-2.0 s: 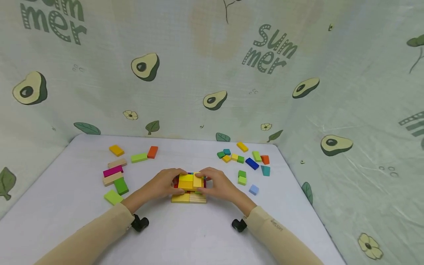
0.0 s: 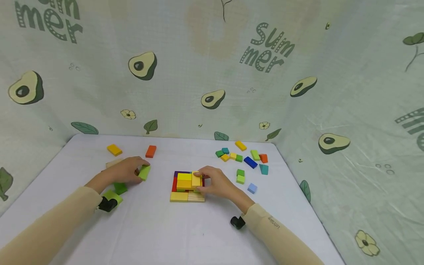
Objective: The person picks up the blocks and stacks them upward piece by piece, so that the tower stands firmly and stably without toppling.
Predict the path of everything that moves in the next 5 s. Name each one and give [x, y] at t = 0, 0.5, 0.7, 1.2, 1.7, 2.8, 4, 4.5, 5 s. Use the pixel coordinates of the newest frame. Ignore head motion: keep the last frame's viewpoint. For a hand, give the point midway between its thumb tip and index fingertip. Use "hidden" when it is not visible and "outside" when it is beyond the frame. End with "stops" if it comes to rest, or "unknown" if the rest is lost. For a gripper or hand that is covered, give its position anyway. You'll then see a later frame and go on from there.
light green block: [144, 172] [163, 170] [173, 174] [184, 178] stops
dark blue block: [250, 162] [250, 162] [250, 162] [250, 162] [250, 162] [250, 162] [250, 162] [250, 162] [237, 159]
left hand: [145, 175] [163, 174] [174, 177] [186, 182] stops
right hand: [195, 184] [195, 184] [195, 184] [195, 184] [195, 184] [194, 184] [248, 162] [253, 164] [240, 162]

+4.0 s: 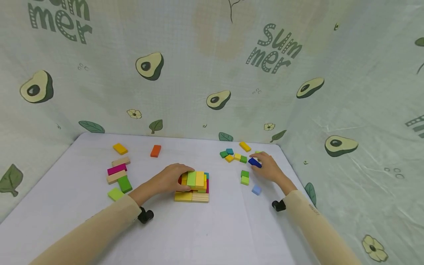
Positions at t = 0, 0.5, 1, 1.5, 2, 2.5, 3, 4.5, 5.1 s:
dark blue block: [255, 163] [255, 163] [242, 160] [211, 170] [199, 174] [197, 174] stops
right hand: [252, 163] [257, 165] [245, 163] [212, 173] [201, 177] [201, 177] [199, 176] [200, 182] [200, 182]

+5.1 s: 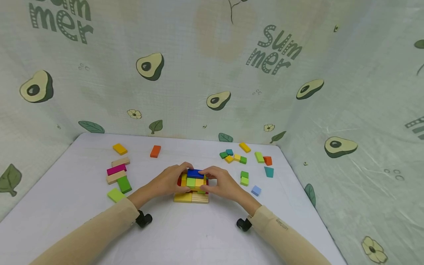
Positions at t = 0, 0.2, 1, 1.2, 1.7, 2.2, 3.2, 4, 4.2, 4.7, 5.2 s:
green block: [124, 185] [124, 185] [124, 185] [124, 185] [128, 186] [137, 184] [191, 182] [195, 181] stops
left hand: [192, 182] [192, 182] [139, 181] [128, 186] [123, 187] [134, 187] [190, 186] [193, 185] [194, 185] [193, 184] [163, 155]

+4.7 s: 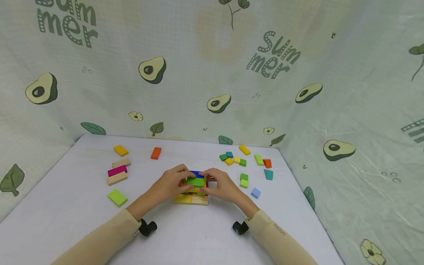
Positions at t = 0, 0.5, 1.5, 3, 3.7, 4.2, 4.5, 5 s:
orange rectangular block: [156, 153] [156, 153] [159, 154] [194, 172] stops
left hand: [193, 185] [164, 157] [155, 155] [191, 174] [193, 175] [191, 174] [171, 172] [128, 195]

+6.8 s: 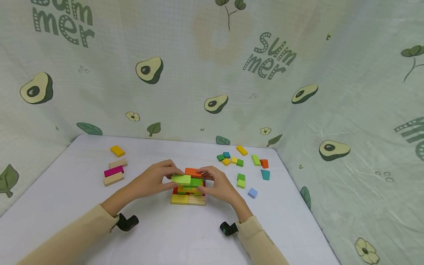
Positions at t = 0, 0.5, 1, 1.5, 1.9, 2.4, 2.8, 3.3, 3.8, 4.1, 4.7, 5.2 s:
light green block: [181, 179] [189, 179] stops
plain wooden block: [114, 179] [114, 179] [114, 179] [114, 179] [114, 179] [114, 179] [114, 179] [114, 179] [120, 181] [130, 182] [167, 171] [184, 169]
left hand: [180, 183] [188, 183] [191, 184] [191, 184] [188, 182] [147, 172] [122, 174] [112, 182] [117, 185] [128, 185] [167, 175] [184, 172]

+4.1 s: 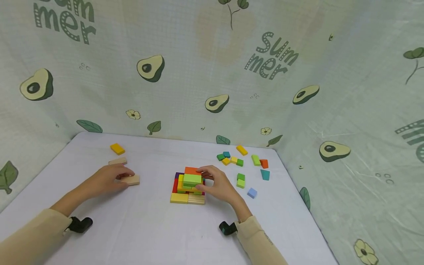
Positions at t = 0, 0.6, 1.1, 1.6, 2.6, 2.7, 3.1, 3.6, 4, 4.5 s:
plain wooden block: [131, 180] [168, 170] [184, 168] [191, 170] stops
left hand: [128, 183] [167, 174] [184, 171] [189, 172] [190, 172] [190, 172] [190, 172] [164, 164] [126, 166] [110, 172]

